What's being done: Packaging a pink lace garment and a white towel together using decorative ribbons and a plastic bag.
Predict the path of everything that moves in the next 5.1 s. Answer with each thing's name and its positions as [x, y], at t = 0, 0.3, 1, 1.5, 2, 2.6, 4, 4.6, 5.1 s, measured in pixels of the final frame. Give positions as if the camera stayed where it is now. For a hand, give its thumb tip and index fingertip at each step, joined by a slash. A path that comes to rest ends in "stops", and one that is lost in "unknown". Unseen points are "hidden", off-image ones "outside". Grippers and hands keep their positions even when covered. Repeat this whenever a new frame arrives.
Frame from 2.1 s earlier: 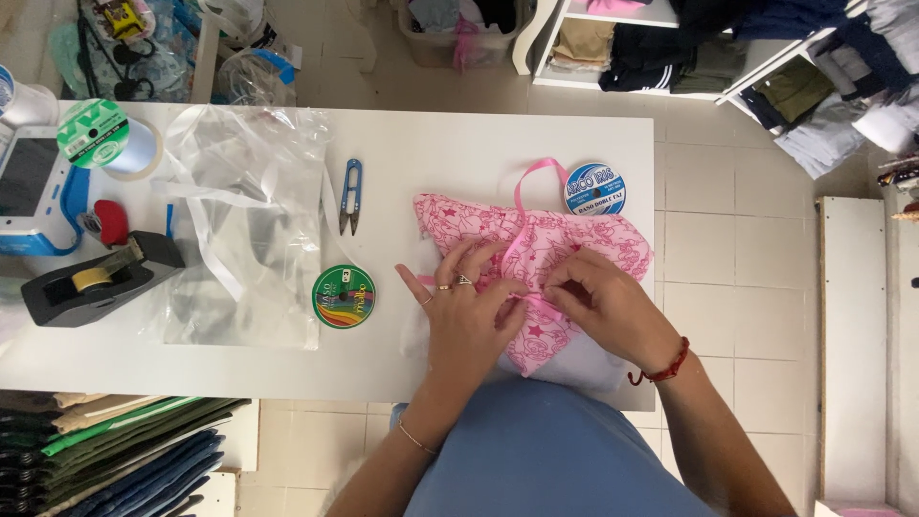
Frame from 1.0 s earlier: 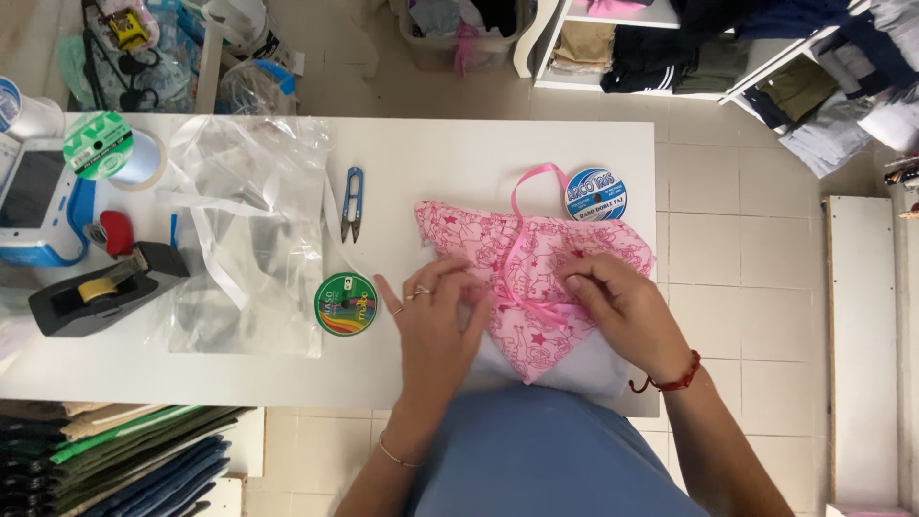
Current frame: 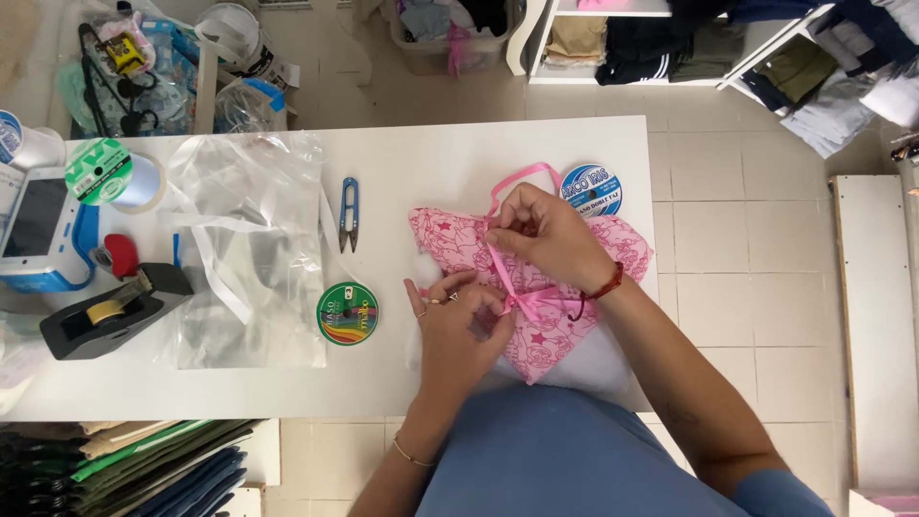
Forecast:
left hand: [510, 316]/[498, 318] [514, 317]/[499, 312] [503, 308]/[492, 305] [487, 309]/[474, 309] [506, 274]/[486, 282] [528, 305]/[510, 286] [524, 301]/[505, 297] [518, 306]/[505, 291] [499, 305]/[486, 294]
right hand: [493, 236]/[501, 223] [502, 245]/[511, 227] [528, 320]/[534, 314] [551, 311]/[551, 305] [537, 297]/[541, 284] [532, 291]/[530, 284] [506, 262]/[504, 264] [515, 246]/[517, 237] [527, 328]/[539, 306]

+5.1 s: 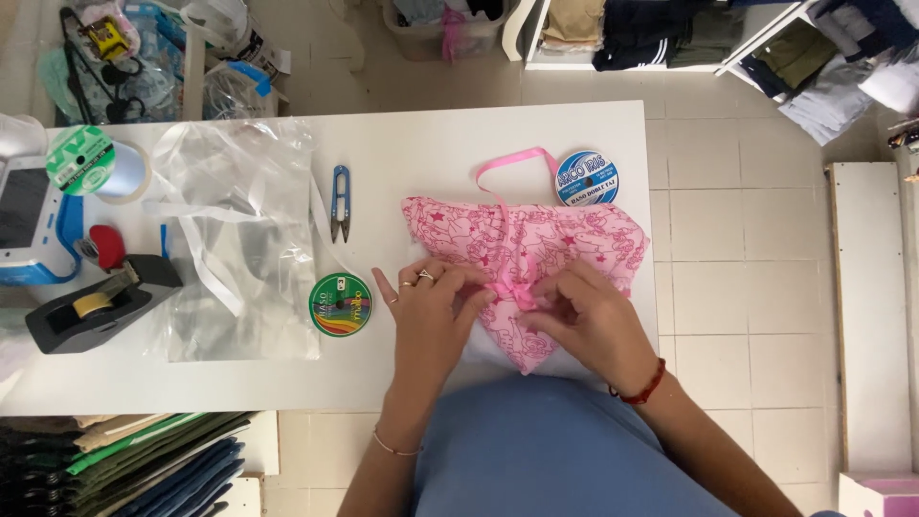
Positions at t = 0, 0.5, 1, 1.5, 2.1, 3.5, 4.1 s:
pink patterned garment and white towel bundle: [523, 286] [523, 286] [523, 286] [523, 286] [523, 286] [516, 283] [556, 303]
left hand: [493, 294]/[480, 282] [495, 297]/[487, 295] [503, 288]/[492, 284] [499, 299]/[491, 296] [496, 296]/[481, 292] [426, 299]/[408, 262] [668, 352]/[672, 333]
right hand: [522, 317]/[534, 295] [548, 284]/[541, 286] [524, 314]/[530, 283] [530, 288]/[531, 288] [545, 291]/[539, 285] [630, 301]/[631, 293] [751, 336]/[738, 336]

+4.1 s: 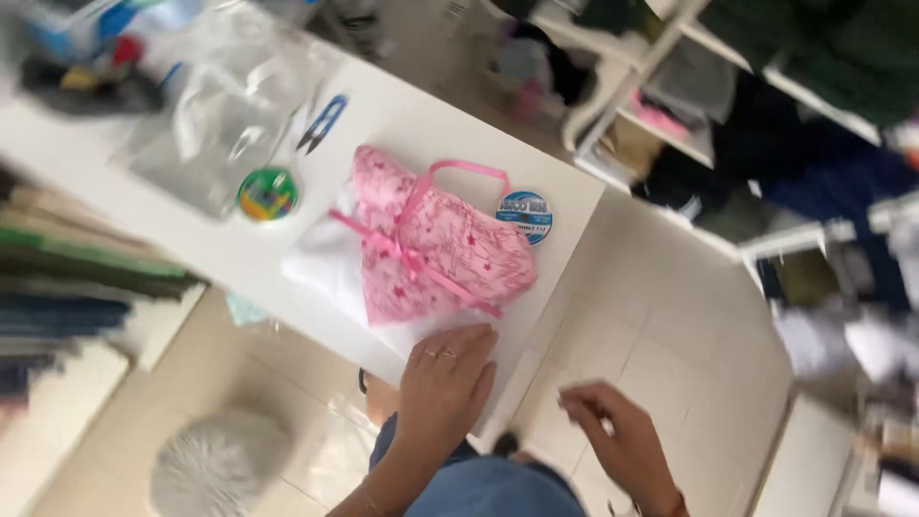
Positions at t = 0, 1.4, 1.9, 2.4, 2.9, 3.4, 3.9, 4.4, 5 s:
pink patterned garment and white towel bundle: [412, 261] [460, 210] [469, 206] [419, 255] [406, 254] [403, 259] [399, 272] stops
blue thread snips: [322, 124] [322, 124] [322, 124] [322, 124] [322, 124] [316, 128] [310, 132] [299, 127] [367, 186]
left hand: [480, 358]/[492, 342] [472, 215]/[455, 197] [583, 222]/[563, 228] [496, 229]/[471, 246] [477, 231]/[462, 245] [480, 237]/[462, 262] [406, 228]/[412, 235] [391, 180]/[416, 205] [404, 201]/[400, 198]
right hand: [572, 403]/[564, 400] [652, 76]/[641, 83] [500, 115]/[440, 125] [403, 175]/[360, 201] [380, 157]/[351, 189] [333, 162]/[332, 176] [331, 116]/[311, 115] [307, 113]/[305, 116] [357, 189]/[372, 157]

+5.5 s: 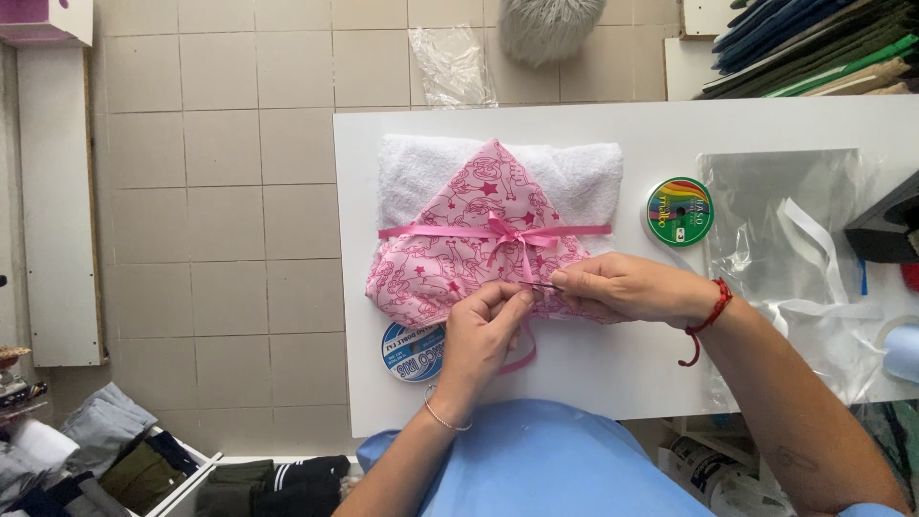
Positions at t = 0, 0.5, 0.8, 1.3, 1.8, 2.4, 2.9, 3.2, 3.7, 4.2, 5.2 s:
pink patterned garment and white towel bundle: [497, 230] [497, 230] [497, 230] [497, 230] [497, 230] [502, 237] [498, 235] [499, 237] [511, 234] [511, 245] [496, 235]
blue thread snips: [553, 287] [550, 286] [550, 285] [548, 285] [664, 348] hidden hidden hidden hidden hidden hidden
left hand: [527, 297]/[534, 296] [523, 290]/[531, 292] [523, 288]/[531, 291] [527, 295]/[532, 296] [491, 260]/[477, 257] [416, 275]/[398, 241] [396, 309]/[385, 286] [407, 358]/[403, 344] [431, 337]/[374, 314] [417, 358]/[364, 295] [392, 298]/[375, 303]
right hand: [555, 275]/[575, 312] [553, 270]/[577, 308] [552, 270]/[579, 306] [550, 268]/[577, 304] [665, 346]/[668, 359] [628, 313]/[642, 288] [617, 303]/[624, 288] [638, 296]/[640, 293] [601, 343]/[626, 308] [613, 334]/[623, 297] [599, 299]/[612, 275]

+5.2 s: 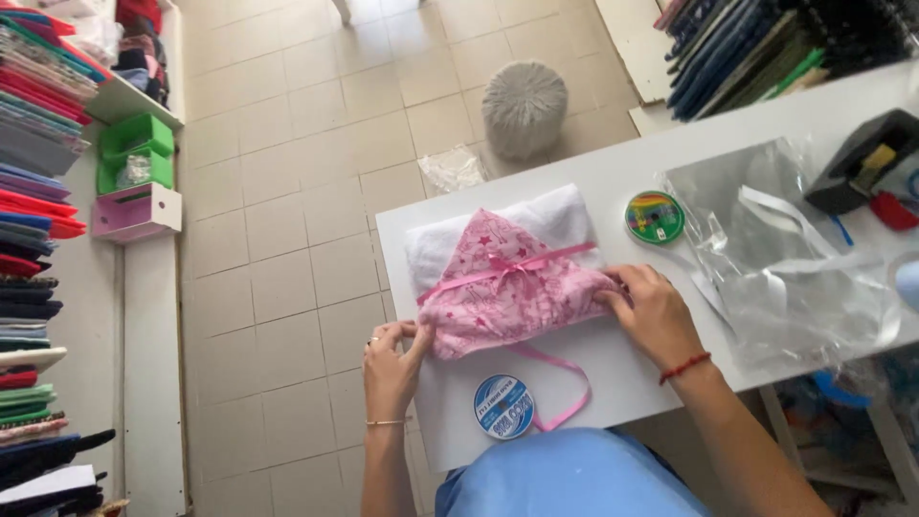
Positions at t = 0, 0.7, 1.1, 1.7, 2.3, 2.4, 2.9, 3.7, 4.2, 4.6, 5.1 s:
left hand: [431, 328]/[420, 338] [439, 321]/[429, 293] [444, 313]/[430, 299] [435, 325]/[419, 290] [546, 356]/[546, 345] [599, 396]/[605, 389] outside outside outside outside outside
right hand: [599, 296]/[604, 275] [577, 282]/[579, 249] [592, 273]/[589, 251] [600, 281]/[591, 247] [720, 342]/[713, 320] [778, 393]/[771, 372] outside outside outside outside outside

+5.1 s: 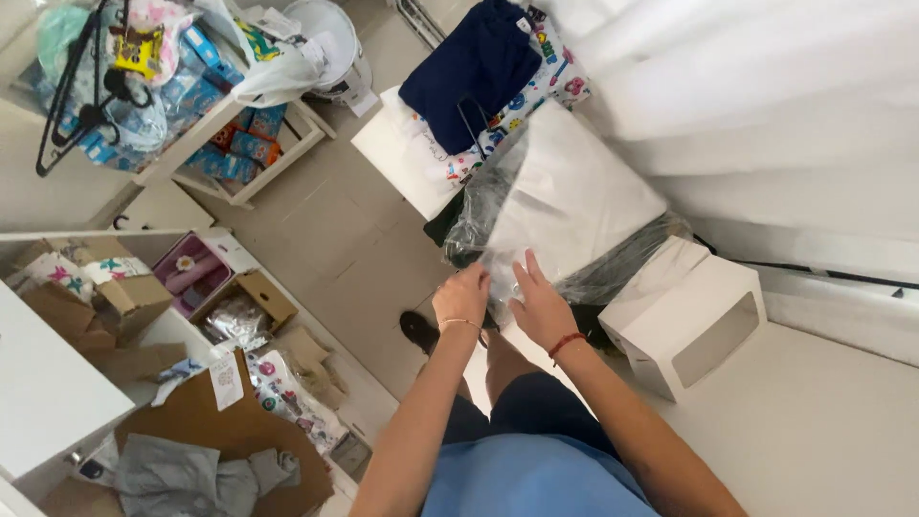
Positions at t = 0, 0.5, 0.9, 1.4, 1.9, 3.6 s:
clear plastic bag: [557, 208] [545, 209] [545, 209] [511, 322] [341, 419] hidden
left hand: [490, 281]/[483, 284] [502, 276]/[497, 271] [525, 274]/[526, 265] [554, 271]/[557, 219] [351, 511]/[309, 459] unknown
right hand: [512, 306]/[515, 266] [512, 286]/[515, 280] [535, 279]/[533, 279] [569, 351]/[558, 370] [251, 471]/[261, 458] outside

